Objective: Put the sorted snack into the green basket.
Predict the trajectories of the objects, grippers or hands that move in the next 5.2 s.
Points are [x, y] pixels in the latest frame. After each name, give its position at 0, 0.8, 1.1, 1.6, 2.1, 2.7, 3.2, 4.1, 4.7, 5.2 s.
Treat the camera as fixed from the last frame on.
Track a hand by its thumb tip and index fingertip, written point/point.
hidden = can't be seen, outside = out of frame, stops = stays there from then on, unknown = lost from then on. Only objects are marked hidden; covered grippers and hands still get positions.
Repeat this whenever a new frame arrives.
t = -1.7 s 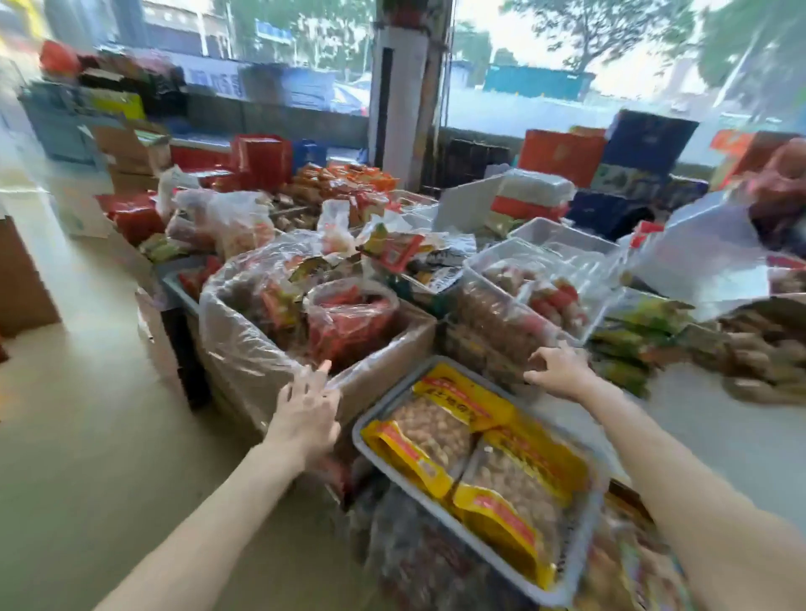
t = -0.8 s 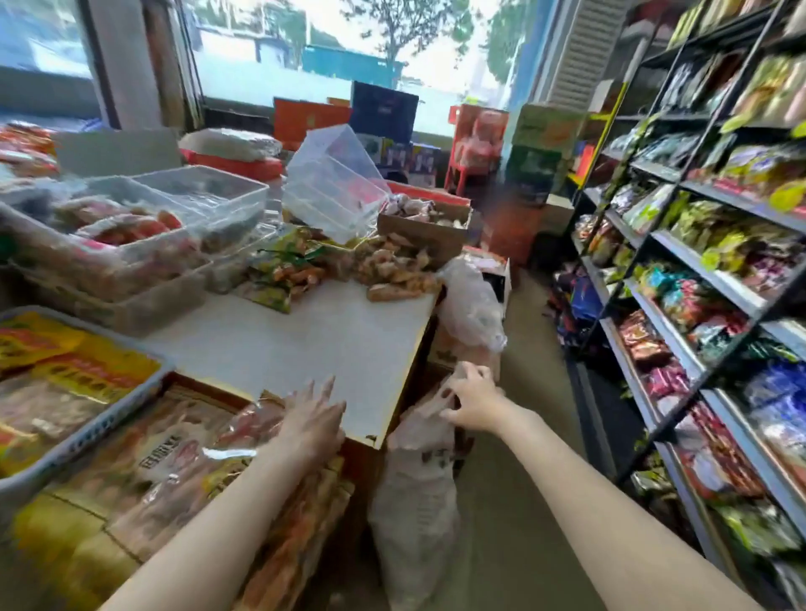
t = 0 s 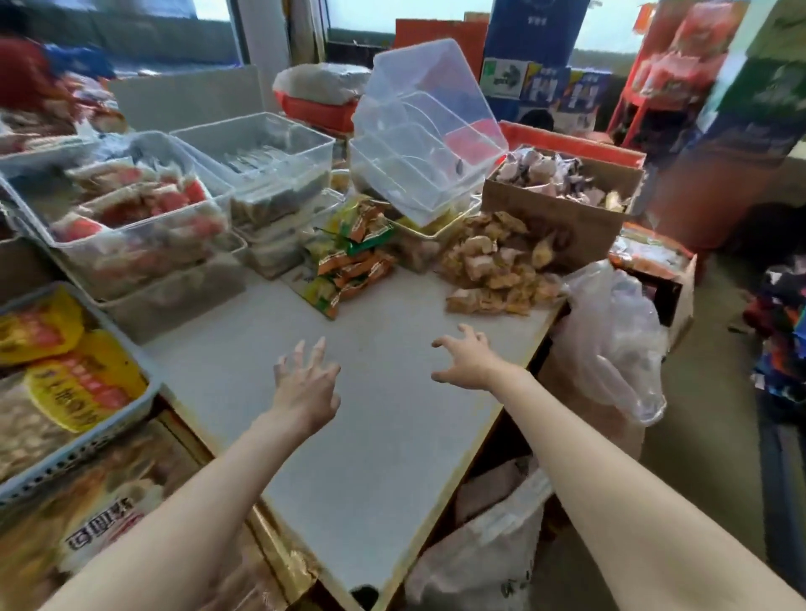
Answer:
bunch of yellow and orange snack pouches: [338, 277] [326, 279] [326, 288] [335, 418] [337, 423] [342, 429] [325, 420] outside outside outside
bunch of yellow and green snack pouches: [363, 246] [352, 221] [358, 238] [367, 333] [388, 358] [407, 366] [402, 376] outside hidden outside
left hand: [333, 388]/[338, 362] [266, 350]/[259, 327] [273, 352]/[263, 328] [332, 366]/[328, 357] [295, 364]/[270, 363] [315, 363]/[298, 364] [296, 355]/[283, 341] outside unknown
right hand: [430, 369]/[433, 338] [348, 232]/[368, 245] [352, 270]/[365, 274] [407, 356]/[421, 353] [358, 342]/[362, 332] [361, 355]/[365, 331] [374, 343]/[391, 322] outside unknown

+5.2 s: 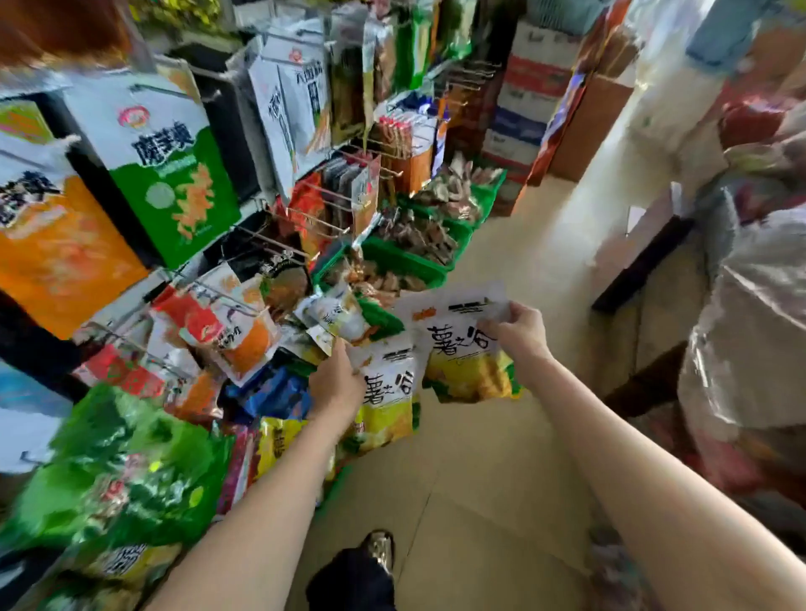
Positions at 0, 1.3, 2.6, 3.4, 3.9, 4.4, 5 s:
bunch of yellow and orange snack pouches: [382, 393] [361, 364] hidden hidden hidden hidden hidden
bunch of yellow and green snack pouches: [462, 344] [372, 331] hidden hidden hidden hidden hidden
left hand: [352, 371]/[347, 350] [360, 373]/[345, 339] outside unknown
right hand: [476, 326]/[481, 316] [386, 335]/[370, 322] outside unknown

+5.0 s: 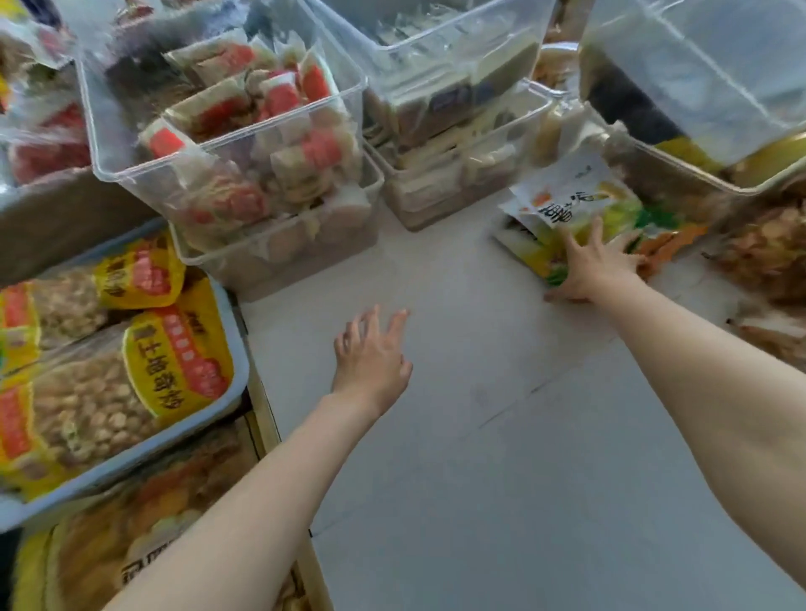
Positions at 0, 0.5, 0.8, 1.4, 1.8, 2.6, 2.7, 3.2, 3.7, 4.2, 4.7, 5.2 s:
stack of yellow, green and orange snack pouches: [586, 220] [554, 300] [462, 504] [420, 538] outside outside outside outside outside outside outside outside
left hand: [399, 350]/[399, 300] [390, 402]/[390, 347] [369, 500]/[358, 436] [382, 526]/[325, 442] outside outside outside outside outside outside outside outside
right hand: [545, 292]/[559, 220] [568, 381]/[542, 324] [446, 468]/[491, 389] [404, 482]/[430, 423] outside outside outside outside outside outside outside outside

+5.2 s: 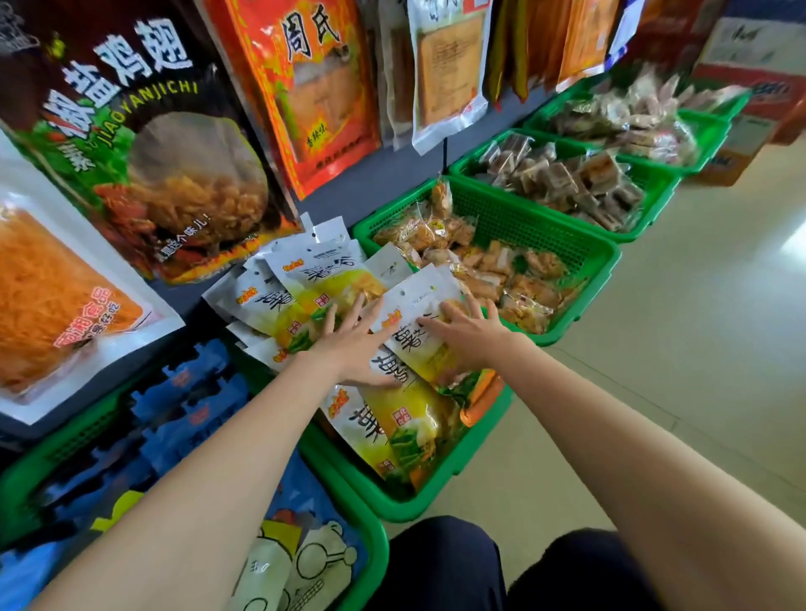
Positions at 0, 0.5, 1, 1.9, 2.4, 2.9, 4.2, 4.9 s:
stack of yellow, green and orange snack pouches: [409, 328] [385, 314] stops
left hand: [401, 381]/[398, 317] [675, 124]/[675, 135] unknown
right hand: [431, 378]/[419, 317] outside unknown

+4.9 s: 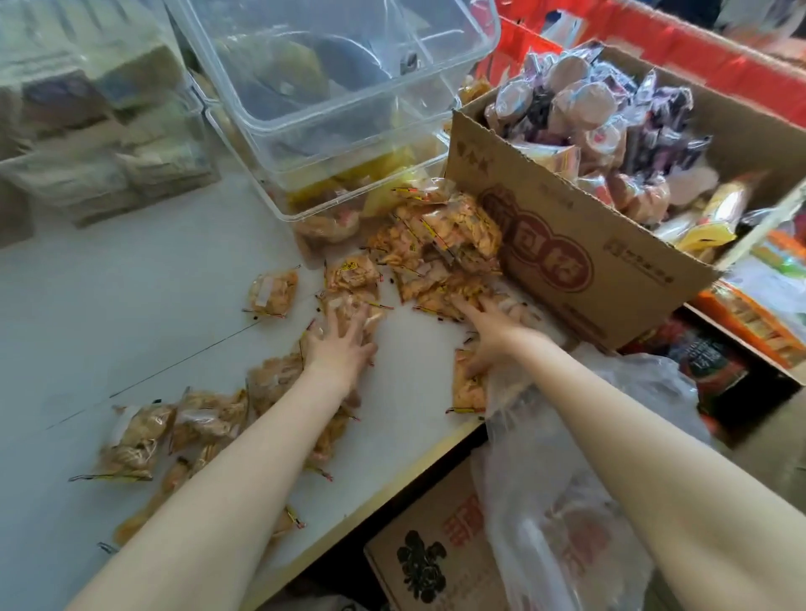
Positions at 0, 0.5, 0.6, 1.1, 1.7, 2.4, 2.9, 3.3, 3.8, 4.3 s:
handful of small clear packets of golden snacks: hidden hidden hidden [365, 327] [319, 361] [251, 319] outside hidden hidden hidden
handful of small clear packets of golden snacks: [447, 229] [447, 229] [411, 216] [403, 231] [364, 265] [336, 240] hidden hidden hidden hidden
left hand: [356, 401]/[370, 345] [340, 326]/[332, 296] [385, 324]/[380, 279] [393, 387]/[392, 345] [350, 469]/[354, 392] [283, 357]/[271, 336] outside unknown
right hand: [465, 371]/[455, 294] [399, 292]/[390, 242] [423, 268]/[410, 213] [413, 310]/[394, 242] [360, 355]/[351, 285] [351, 282]/[354, 249] outside unknown

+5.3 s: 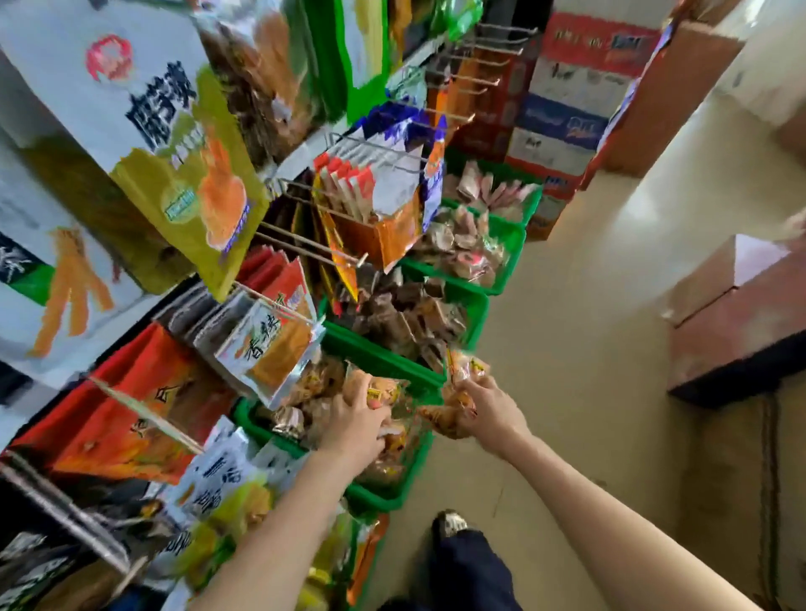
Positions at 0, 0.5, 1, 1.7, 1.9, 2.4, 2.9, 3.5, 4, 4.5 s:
handful of small clear packets of golden snacks: [378, 403] [358, 403] hidden hidden hidden hidden hidden hidden hidden hidden
handful of small clear packets of golden snacks: [456, 391] [395, 413] hidden hidden hidden hidden hidden hidden hidden hidden
left hand: [379, 429]/[386, 417] [334, 421]/[364, 407] [652, 530]/[647, 512] unknown
right hand: [461, 414]/[453, 384] [399, 407]/[396, 383] outside unknown

